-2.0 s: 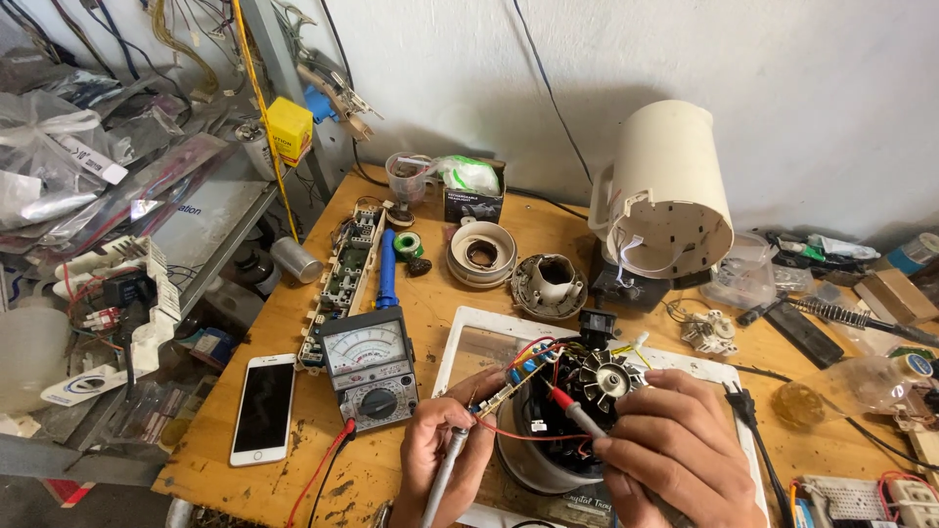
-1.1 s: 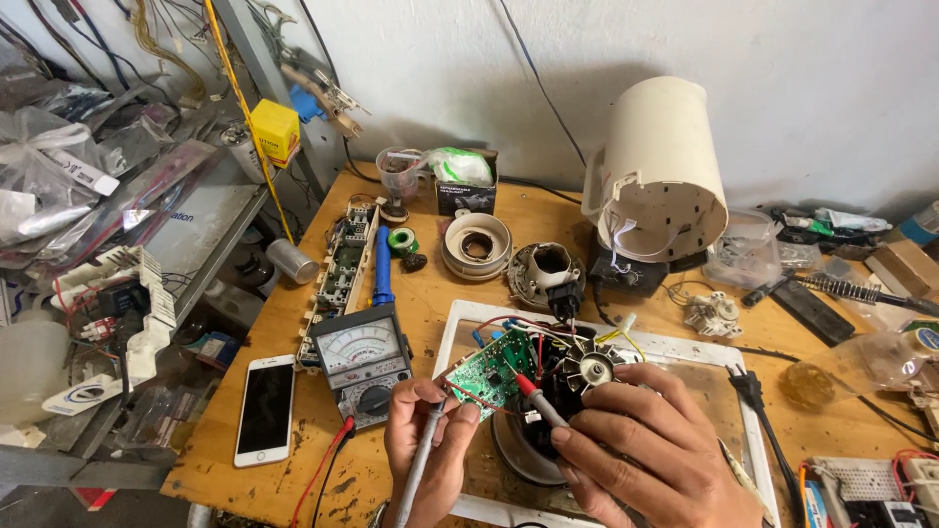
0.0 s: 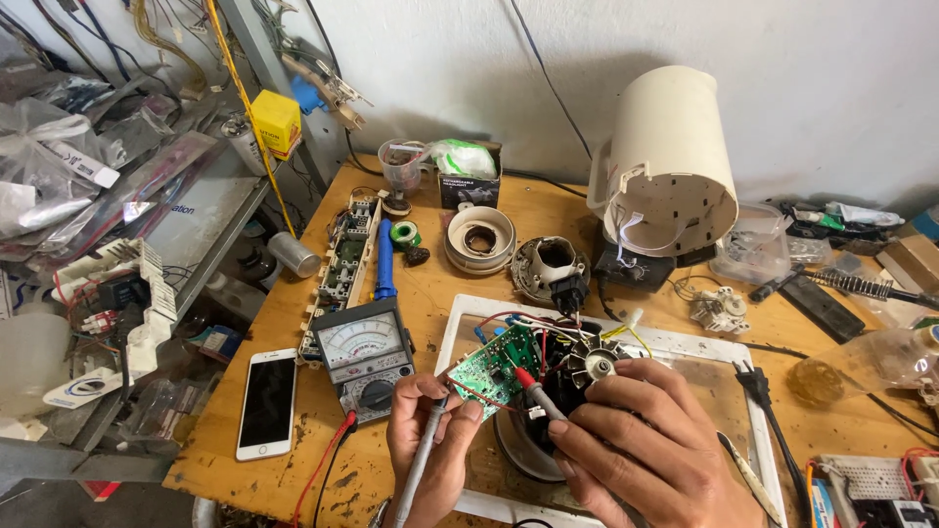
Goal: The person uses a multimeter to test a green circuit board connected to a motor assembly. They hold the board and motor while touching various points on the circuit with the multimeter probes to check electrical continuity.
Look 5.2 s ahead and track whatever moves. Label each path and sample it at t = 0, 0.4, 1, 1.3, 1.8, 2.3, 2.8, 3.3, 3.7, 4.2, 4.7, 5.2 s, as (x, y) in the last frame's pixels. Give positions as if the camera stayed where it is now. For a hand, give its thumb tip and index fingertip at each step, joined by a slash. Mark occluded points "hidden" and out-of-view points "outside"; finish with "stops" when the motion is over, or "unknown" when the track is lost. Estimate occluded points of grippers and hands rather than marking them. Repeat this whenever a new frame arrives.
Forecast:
green circuit board: (494, 368) (495, 368) (508, 372) (506, 379) (492, 373) (466, 363) (489, 358) (483, 352) (479, 354) (485, 357) (501, 360) (509, 359)
red-tipped multimeter probe: (550, 409) (557, 402) (573, 418) (623, 446) (563, 404) (534, 393) (544, 395) (533, 373) (514, 365) (517, 365) (619, 380) (640, 433)
black-tipped multimeter probe: (421, 455) (422, 454) (444, 472) (448, 476) (423, 483) (400, 461) (433, 438) (433, 439) (433, 444) (441, 445) stops
left hand: (473, 409)/(443, 397) (471, 409)/(443, 394) (490, 424)/(463, 431) (484, 420)/(465, 436) (465, 422)/(457, 432) (450, 412)/(436, 419) (467, 390)/(450, 399) (480, 393)/(465, 382) (478, 397)/(464, 386) (472, 394)/(471, 381) (468, 387)/(469, 379) (477, 390)/(474, 383)
right hand: (561, 464)/(557, 432) (560, 447)/(557, 421) (586, 454)/(584, 443) (656, 508)/(645, 468) (563, 435)/(538, 395) (505, 409)/(511, 399) (515, 410)/(521, 397) (503, 402)/(499, 382) (494, 391)/(491, 369) (503, 389)/(497, 355) (588, 450)/(582, 377) (647, 449)/(627, 433)

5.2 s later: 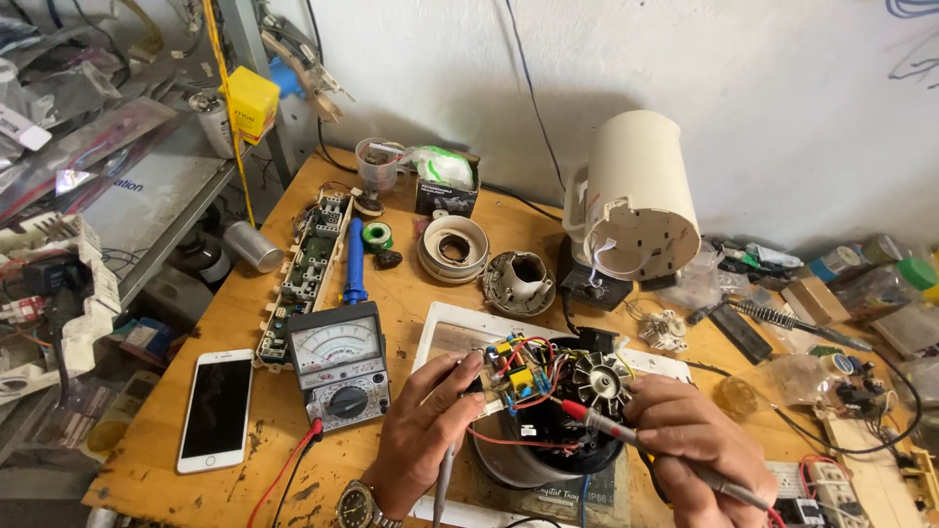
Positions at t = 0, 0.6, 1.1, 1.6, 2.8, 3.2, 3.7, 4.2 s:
red-tipped multimeter probe: (653, 447) (564, 474) (574, 478) (591, 475) (586, 474) (577, 479) (572, 479) (557, 480)
right hand: (662, 463)/(639, 448) (566, 505)/(582, 490) (573, 507)/(580, 501) (605, 517)/(601, 498) (600, 511)/(599, 496) (582, 518)/(591, 504) (570, 511)/(580, 505) (554, 508)/(565, 507)

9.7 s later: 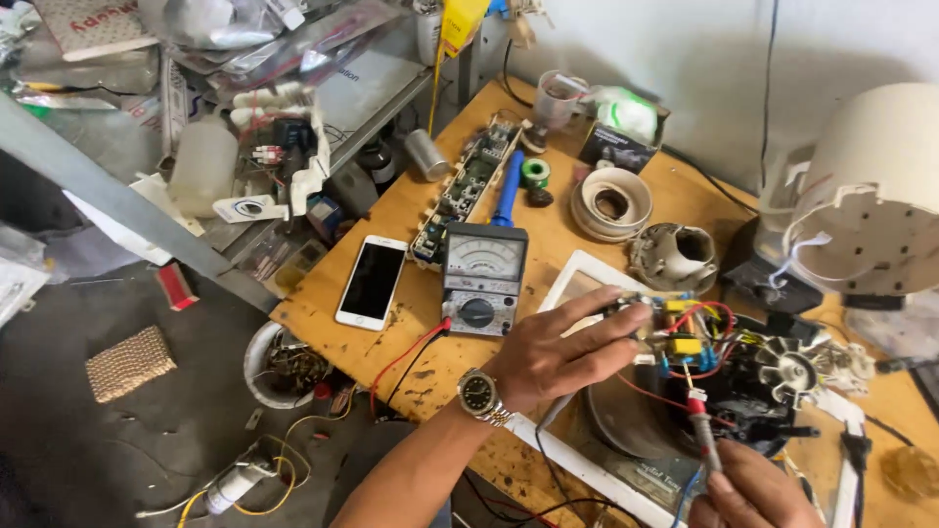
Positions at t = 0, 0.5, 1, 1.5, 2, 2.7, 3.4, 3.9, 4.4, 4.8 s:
red-tipped multimeter probe: (709, 444) (718, 442) (726, 450) (707, 447) (709, 450) (718, 451) (720, 449) (718, 449) (787, 457) (838, 455)
black-tipped multimeter probe: (572, 392) (571, 396) (585, 400) stops
right hand: (715, 481)/(707, 452) (719, 489)/(724, 468) (719, 490)/(726, 487) (702, 471)/(720, 471) (701, 480)/(723, 467) (700, 482)/(723, 472) (713, 484)/(733, 476) (710, 486)/(730, 474) (773, 459)/(767, 456) (813, 443)/(796, 439)

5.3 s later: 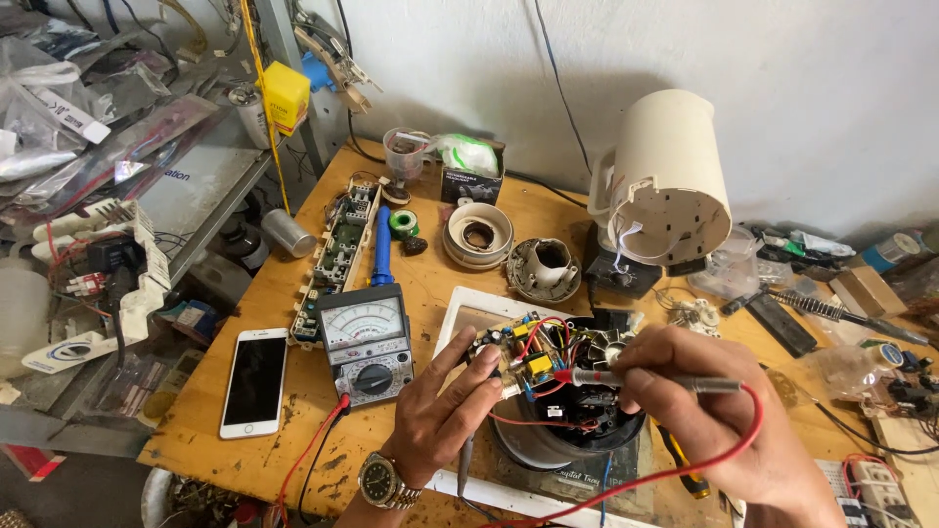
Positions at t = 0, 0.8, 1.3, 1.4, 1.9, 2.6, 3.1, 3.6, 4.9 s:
red-tipped multimeter probe: (646, 381) (666, 392) (594, 450) (592, 449) (647, 434) (711, 414) (646, 470) (594, 436) (589, 439)
left hand: (501, 384)/(494, 384) (491, 381)/(492, 381) (493, 382)/(491, 386) (494, 384)/(493, 386) (493, 393)/(491, 377) (487, 371)/(461, 325) (498, 386)/(475, 331) (484, 386)/(470, 341) (506, 385)/(475, 345)
right hand: (631, 373)/(619, 391) (664, 402)/(636, 389) (604, 498)/(605, 469) (599, 493)/(601, 469) (665, 477)/(657, 451) (712, 430)/(700, 399) (645, 510)/(640, 479) (596, 461)/(594, 446) (595, 460)/(590, 454)

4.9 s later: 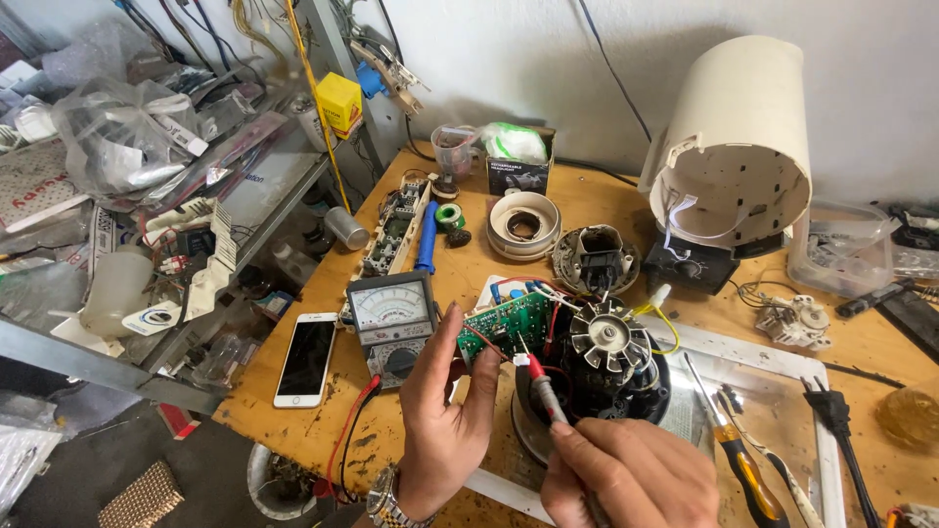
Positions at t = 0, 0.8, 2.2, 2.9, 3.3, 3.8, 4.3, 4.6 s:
red-tipped multimeter probe: (558, 417) (608, 422) (606, 420) (625, 453) (612, 460) (580, 412) (528, 452) (531, 453)
left hand: (494, 360)/(453, 311) (488, 359)/(452, 304) (485, 369)/(454, 309) (473, 353)/(464, 305) (470, 349)/(461, 304) (474, 361)/(458, 311) stops
right hand: (561, 441)/(557, 433) (600, 431)/(591, 419) (585, 421)/(564, 399) (622, 458)/(609, 449) (602, 480)/(592, 463) (584, 444)/(583, 424) (529, 503)/(526, 474) (513, 477)/(512, 461)

